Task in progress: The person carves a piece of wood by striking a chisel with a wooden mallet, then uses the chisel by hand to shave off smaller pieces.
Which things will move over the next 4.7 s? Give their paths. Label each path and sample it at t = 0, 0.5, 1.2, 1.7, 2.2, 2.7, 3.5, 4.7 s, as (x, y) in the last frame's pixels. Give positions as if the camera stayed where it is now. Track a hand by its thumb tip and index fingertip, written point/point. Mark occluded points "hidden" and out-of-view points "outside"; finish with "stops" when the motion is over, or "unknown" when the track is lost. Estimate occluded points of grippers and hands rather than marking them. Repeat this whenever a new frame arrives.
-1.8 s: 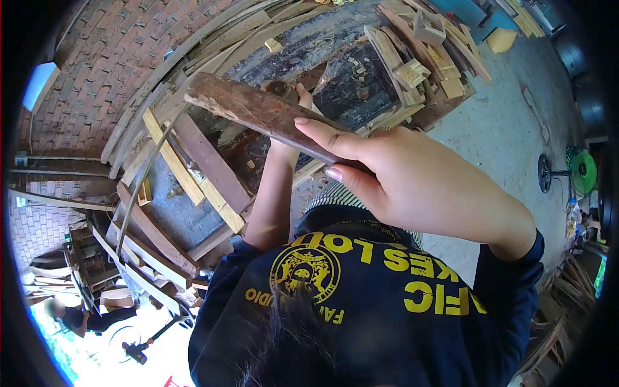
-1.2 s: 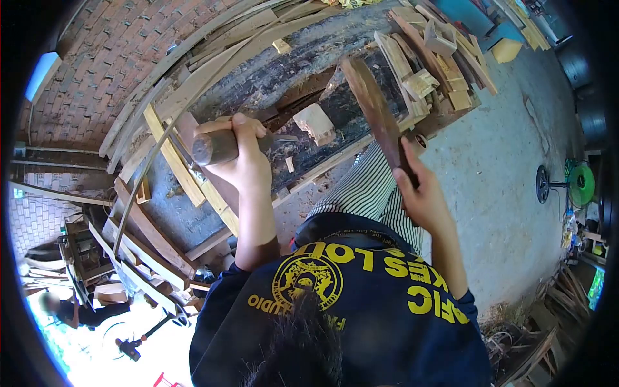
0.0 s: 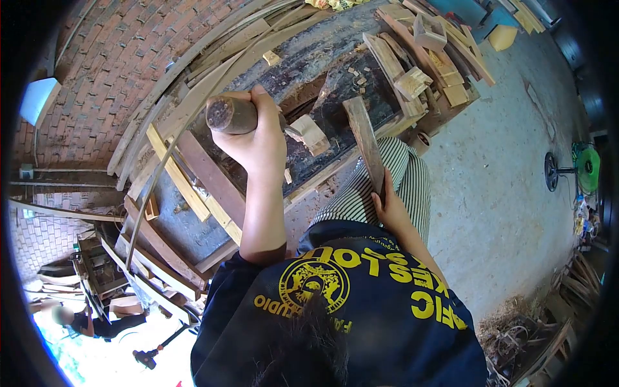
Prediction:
flat dark wooden mallet: (366, 143) (365, 143) (365, 145) (367, 149) (423, 64) (278, 20) (254, 90) (376, 39)
chisel with round wooden handle: (244, 116) (253, 91) (264, 88) (258, 91) (260, 92) (246, 95) hidden (255, 86)
left hand: (261, 87)/(253, 101) (270, 69)/(259, 77) (285, 66)/(261, 68) (277, 68)/(257, 76) (282, 70)/(258, 70) (287, 72)/(239, 64) (289, 72)/(265, 61) (270, 71)/(250, 77)
right hand: (374, 195)/(389, 168) (374, 195)/(390, 168) (375, 197)/(389, 169) (374, 198)/(388, 173) (444, 130)/(466, 34) (347, 150)/(282, 100) (324, 139)/(290, 103) (300, 116)/(261, 73)

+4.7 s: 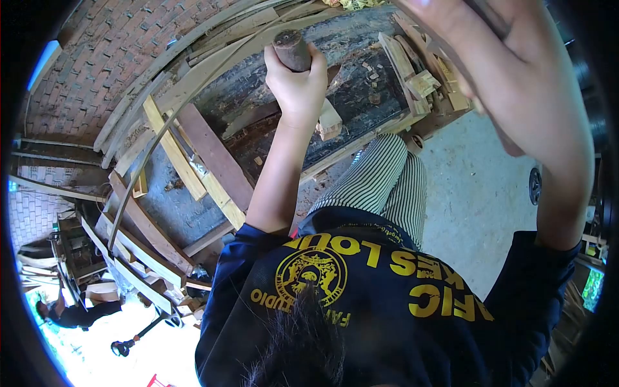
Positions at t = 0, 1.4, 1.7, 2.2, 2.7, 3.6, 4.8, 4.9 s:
flat dark wooden mallet: (455, 34) (381, 20) (321, 33) (318, 25) (325, 24) (393, 131) (380, 145) (382, 128)
chisel with round wooden handle: (294, 55) (295, 63) (295, 65) (294, 65) (297, 73) (315, 104) (200, 257) (183, 246)
left hand: (314, 44)/(291, 46) (319, 56)/(292, 53) (317, 58)/(292, 54) (317, 57)/(287, 45) (327, 69)/(294, 55) (319, 116)/(319, 93) (194, 278)/(183, 288) (200, 268)/(191, 275)
right hand: (378, 76)/(341, 33) (362, 51)/(326, 0) (369, 70)/(337, 33) (357, 53)/outside (371, 76)/(338, 18) (405, 174)/(423, 143) (381, 172)/(396, 150) (371, 153)/(382, 126)

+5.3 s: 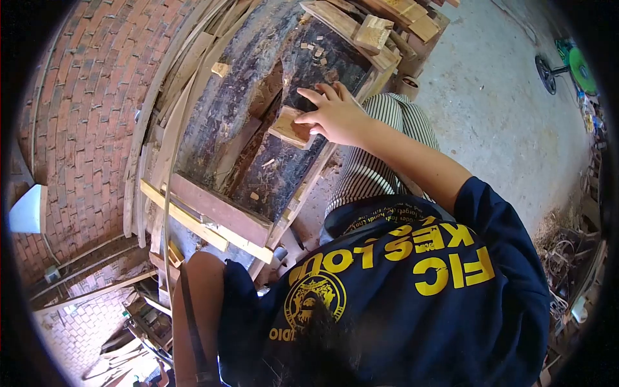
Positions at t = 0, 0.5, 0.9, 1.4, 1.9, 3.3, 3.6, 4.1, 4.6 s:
chisel with round wooden handle: (198, 348) (213, 344) (201, 317) (275, 134) (259, 127) (197, 159) (207, 139) (232, 138) (230, 145)
small carved wood block: (292, 127) (294, 130) (295, 129) (303, 129) (294, 118) (302, 121) (308, 122) stops
left hand: (203, 357)/(198, 364) (207, 348)/(204, 352) (230, 366)/(229, 371) (292, 132)/(270, 135) (279, 127)/(260, 114) (201, 136)/(196, 141) (215, 118)/(210, 126) (243, 118)/(237, 126) (242, 125)/(237, 133)
right hand: (314, 131)/(297, 120) (319, 131)/(307, 126) (315, 133)/(306, 131) (321, 126)/(312, 123) (313, 120)/(290, 87) (308, 138)/(292, 98) stops

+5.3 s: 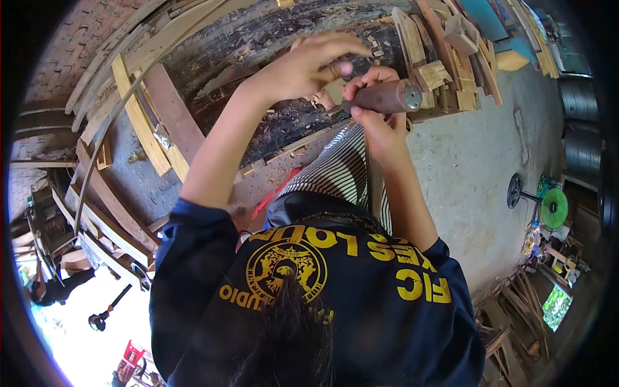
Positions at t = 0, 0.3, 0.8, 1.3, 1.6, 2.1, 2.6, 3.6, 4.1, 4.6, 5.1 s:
chisel with round wooden handle: (379, 98) (422, 105) (409, 46) (392, 32) (394, 30) (405, 29) (399, 22) (409, 27) (390, 40) (413, 43) (417, 39)
small carved wood block: (329, 95) (333, 86) (338, 102) (334, 107) (334, 105) (341, 102) (343, 99) stops
left hand: (349, 75)/(363, 55) (326, 90)/(320, 79) (331, 73)/(326, 74) (330, 74)/(322, 74) (326, 76)/(317, 77) (333, 75)/(323, 80) (334, 75)/(322, 80) (335, 75)/(324, 78) (337, 72)/(324, 76) (334, 73)/(324, 76) (337, 73)/(327, 80)
right hand: (351, 107)/(360, 79) (406, 92)/(420, 85) (381, 40)/(389, 33) (379, 34)/(381, 20) (376, 29)/(382, 20) (375, 32)/(379, 17) (376, 25)/(379, 14) (386, 26)/(390, 17) (371, 36)/(376, 26) (382, 42)/(392, 39) (386, 36)/(391, 33)

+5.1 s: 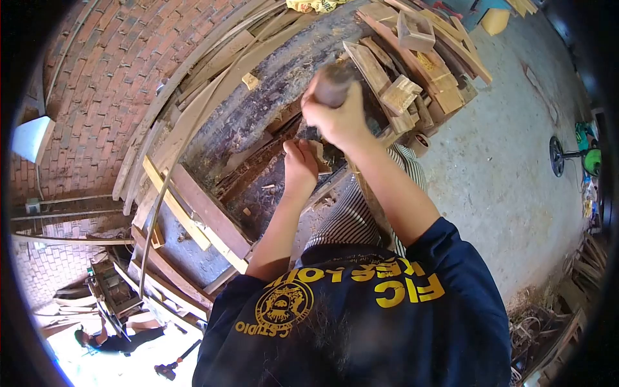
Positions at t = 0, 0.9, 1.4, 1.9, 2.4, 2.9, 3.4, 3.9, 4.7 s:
chisel with round wooden handle: (331, 89) (318, 81) (316, 94) (329, 99) (325, 97) (348, 90) (335, 95) (352, 88) (330, 98)
left hand: (305, 140)/(301, 148) (306, 138)/(300, 136) (305, 141)/(297, 127) (305, 140)/(299, 139) stops
right hand: (301, 106)/(306, 99) (294, 103)/(298, 95) (293, 114)/(293, 97) (301, 114)/(304, 102) (304, 109)/(310, 105) (313, 104)/(318, 90) (309, 104)/(315, 95) (316, 97)/(323, 84) (303, 109)/(307, 85)

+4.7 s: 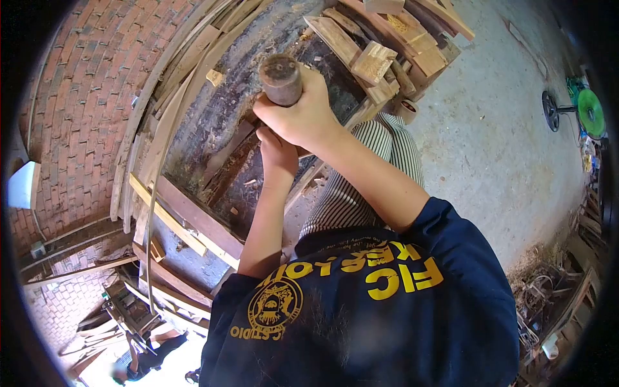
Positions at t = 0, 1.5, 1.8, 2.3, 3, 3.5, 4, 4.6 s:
chisel with round wooden handle: (281, 83) (310, 102) (303, 111) (343, 69) (293, 86) (268, 100) (273, 96) (271, 95)
left hand: (285, 120)/(273, 127) (300, 125)/(288, 111) (290, 127)/(283, 120) (283, 123)/(285, 125) (289, 128)/(290, 122) (291, 123)/(292, 120) unknown
right hand: (252, 102)/(252, 74) (280, 117)/(286, 107) (275, 129)/(281, 111) (292, 101)/(296, 76) (255, 119)/(252, 105) (227, 134)/(225, 107) (242, 122)/(238, 114) (242, 123)/(236, 113)

